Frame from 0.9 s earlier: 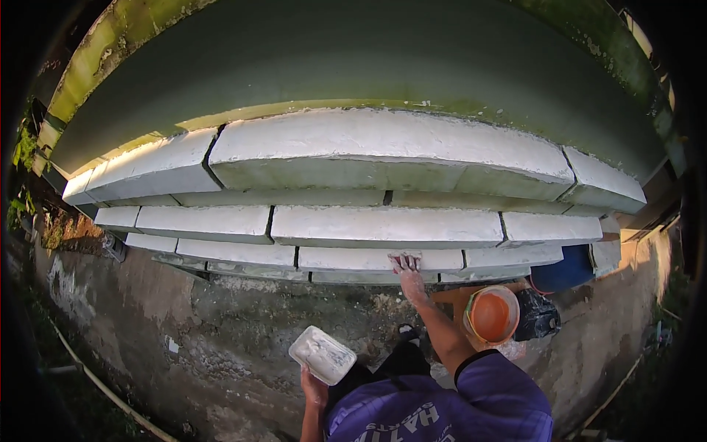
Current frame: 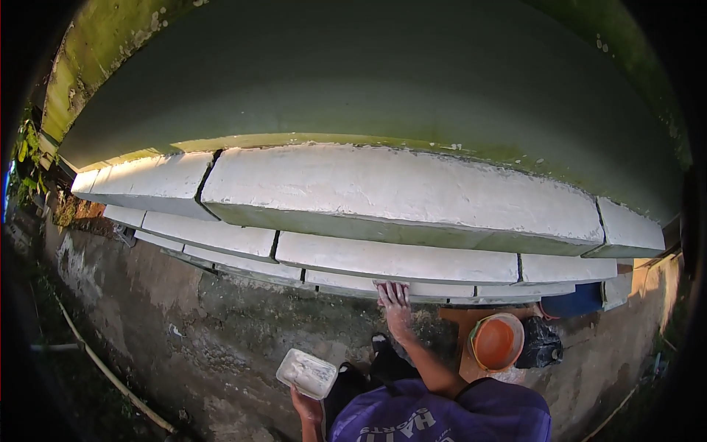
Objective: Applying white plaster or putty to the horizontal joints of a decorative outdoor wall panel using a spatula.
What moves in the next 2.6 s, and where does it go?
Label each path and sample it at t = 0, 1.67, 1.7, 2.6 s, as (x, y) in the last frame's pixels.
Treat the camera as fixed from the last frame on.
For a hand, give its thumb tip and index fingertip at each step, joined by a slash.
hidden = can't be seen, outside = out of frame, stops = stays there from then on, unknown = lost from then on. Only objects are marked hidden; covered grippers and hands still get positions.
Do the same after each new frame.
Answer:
white plastic tub of putty: (306, 373) (250, 339) (255, 334) (318, 316)
red putty spatula coated in plaster: (392, 287) (317, 303) (318, 302) (325, 302)
left hand: (289, 385)/(296, 371) (234, 347)/(238, 335) (236, 343)/(240, 332) (300, 324)/(298, 311)
right hand: (382, 303)/(379, 288) (327, 311)/(330, 295) (326, 307)/(333, 292) (334, 297)/(331, 278)

